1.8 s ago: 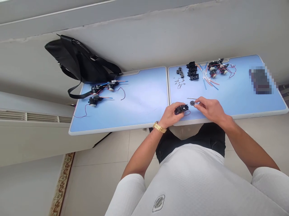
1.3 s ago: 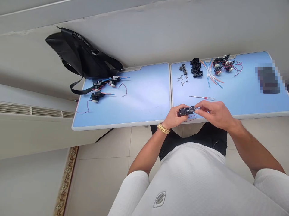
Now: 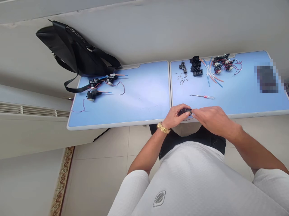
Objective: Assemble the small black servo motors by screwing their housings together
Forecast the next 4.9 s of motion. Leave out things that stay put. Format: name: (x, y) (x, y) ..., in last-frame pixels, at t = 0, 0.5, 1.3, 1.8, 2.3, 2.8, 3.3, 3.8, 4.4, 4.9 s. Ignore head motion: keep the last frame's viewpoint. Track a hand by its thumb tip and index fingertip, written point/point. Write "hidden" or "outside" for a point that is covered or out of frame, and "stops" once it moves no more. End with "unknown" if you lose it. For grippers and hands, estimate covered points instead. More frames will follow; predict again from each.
left hand: (191, 113)/(191, 111) (191, 113)/(190, 112) (191, 113)/(190, 114) (191, 114)/(190, 115) (192, 119)/(190, 116) (192, 120)/(190, 115) (189, 121)/(190, 116) (190, 119)/(190, 115) (191, 120)/(191, 116) (191, 122)/(190, 117)
right hand: (195, 115)/(199, 120) (195, 114)/(194, 116) (193, 114)/(190, 116) (192, 115)/(189, 116) (191, 116)/(188, 116) (191, 118)/(188, 115) (192, 118)/(188, 115) (191, 116)/(190, 113) (191, 117)/(189, 115) (192, 117)/(188, 117)

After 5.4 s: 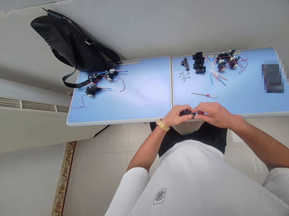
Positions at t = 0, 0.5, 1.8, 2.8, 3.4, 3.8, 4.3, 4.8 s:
right hand: (195, 117)/(192, 115) (197, 114)/(199, 115) (202, 117)/(201, 120) (209, 116)/(198, 116) (209, 116)/(200, 117) (201, 115)/(195, 115) (199, 114)/(199, 118) (198, 113)/(201, 115)

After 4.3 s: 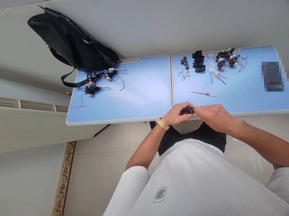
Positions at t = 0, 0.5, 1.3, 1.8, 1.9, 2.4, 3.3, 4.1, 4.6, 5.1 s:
left hand: (194, 116)/(194, 111) (194, 116)/(194, 110) (193, 120)/(191, 116) (194, 121)/(191, 117) (194, 121)/(192, 117) (193, 121)/(190, 117) (195, 118)/(194, 114) stops
right hand: (198, 113)/(199, 117) (197, 112)/(201, 114) (198, 114)/(200, 116) (205, 111)/(201, 116) (206, 111)/(201, 117) (204, 112)/(203, 119) (200, 112)/(198, 112) (199, 115)/(197, 116) (202, 112)/(198, 113) (202, 114)/(196, 114)

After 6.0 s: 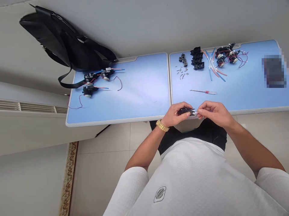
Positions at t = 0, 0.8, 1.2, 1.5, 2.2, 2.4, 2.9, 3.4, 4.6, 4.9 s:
right hand: (195, 112)/(199, 114) (197, 110)/(196, 111) (195, 112)/(197, 115) (193, 112)/(195, 115) (199, 112)/(196, 113) (197, 113)/(195, 115) (197, 115)/(195, 118) stops

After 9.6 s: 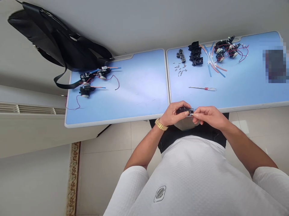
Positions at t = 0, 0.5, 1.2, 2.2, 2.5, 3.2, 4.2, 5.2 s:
right hand: (191, 115)/(193, 120) (191, 114)/(194, 118) (190, 113)/(193, 117) (194, 114)/(196, 117) (194, 117)/(193, 114) (195, 114)/(194, 117) stops

